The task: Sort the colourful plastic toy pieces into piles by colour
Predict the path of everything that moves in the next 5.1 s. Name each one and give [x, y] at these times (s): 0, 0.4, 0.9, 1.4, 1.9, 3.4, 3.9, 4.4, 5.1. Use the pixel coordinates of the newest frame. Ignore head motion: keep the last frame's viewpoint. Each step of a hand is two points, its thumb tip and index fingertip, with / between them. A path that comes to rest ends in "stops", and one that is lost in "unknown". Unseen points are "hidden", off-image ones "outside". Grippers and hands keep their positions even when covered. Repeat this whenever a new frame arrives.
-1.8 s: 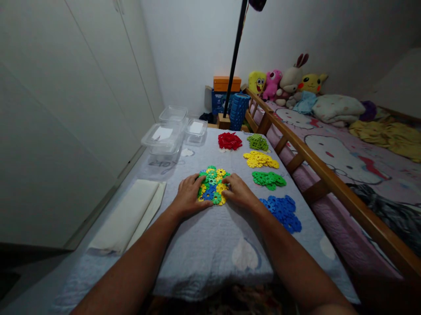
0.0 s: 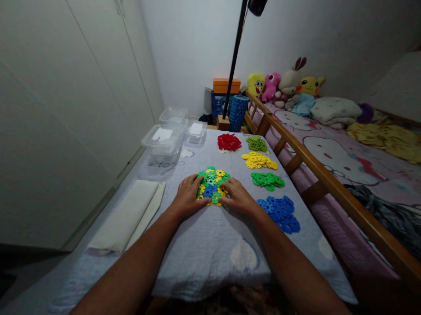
green plastic snowflake disc: [216, 199] [216, 197] [242, 178] [274, 179] hidden hidden hidden hidden hidden
yellow plastic snowflake disc: hidden hidden [223, 190] [223, 190] [223, 190] [240, 176] hidden hidden hidden
right hand: [220, 198]/[218, 191] [220, 200]/[218, 193] [245, 178]/[246, 178] [278, 179]/[277, 178] [268, 174]/[266, 174] [244, 174]/[242, 177] unknown

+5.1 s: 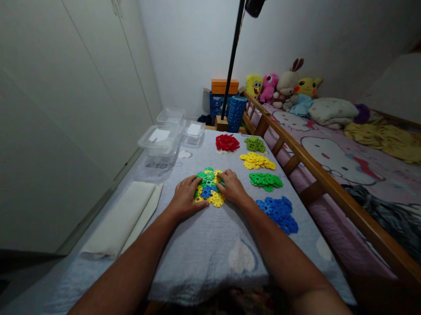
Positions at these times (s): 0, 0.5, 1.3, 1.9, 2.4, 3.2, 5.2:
yellow plastic snowflake disc: [218, 174] [217, 175] [262, 153] hidden hidden hidden hidden
yellow plastic snowflake disc: hidden hidden [216, 180] [216, 180] [216, 180] [216, 179] [265, 160]
left hand: [206, 203]/[203, 180] [206, 202]/[204, 180] [207, 202]/[204, 180] [206, 203]/[204, 180] [206, 201]/[203, 179] [206, 201]/[203, 180] [197, 201]/[193, 180]
right hand: [218, 183]/[216, 177] [218, 178]/[215, 175] [266, 151]/[264, 151] [264, 155]/[259, 152] [221, 178]/[218, 176] [215, 181]/[215, 176] [266, 156]/[264, 157]

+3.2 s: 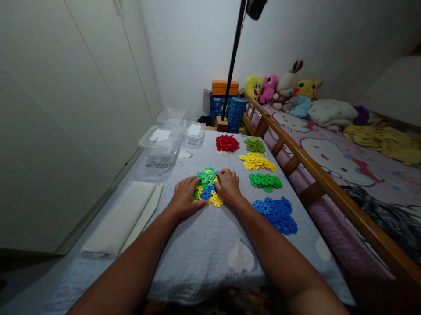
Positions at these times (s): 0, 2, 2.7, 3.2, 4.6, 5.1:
yellow plastic snowflake disc: [216, 179] [265, 161] hidden hidden hidden hidden
green plastic snowflake disc: hidden [222, 188] [222, 188] [222, 188] [267, 178] hidden
left hand: [206, 202]/[203, 180] [197, 201]/[194, 180] [197, 200]/[191, 181] [198, 197]/[194, 181] [197, 202]/[197, 181] [194, 200]/[197, 182]
right hand: [216, 182]/[215, 176] [266, 157]/[264, 157] [225, 185]/[222, 186] [226, 193]/[223, 186] [270, 176]/[268, 175] [258, 175]/[255, 172]

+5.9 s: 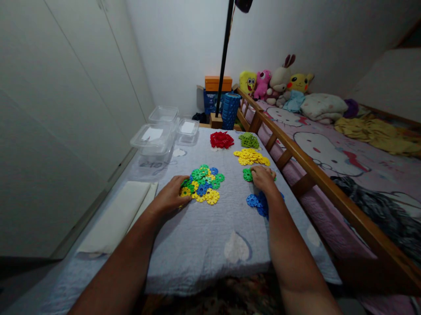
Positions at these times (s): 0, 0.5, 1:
right hand: [254, 172]/[249, 172] [251, 170]/[246, 166] [222, 181]/[216, 175]

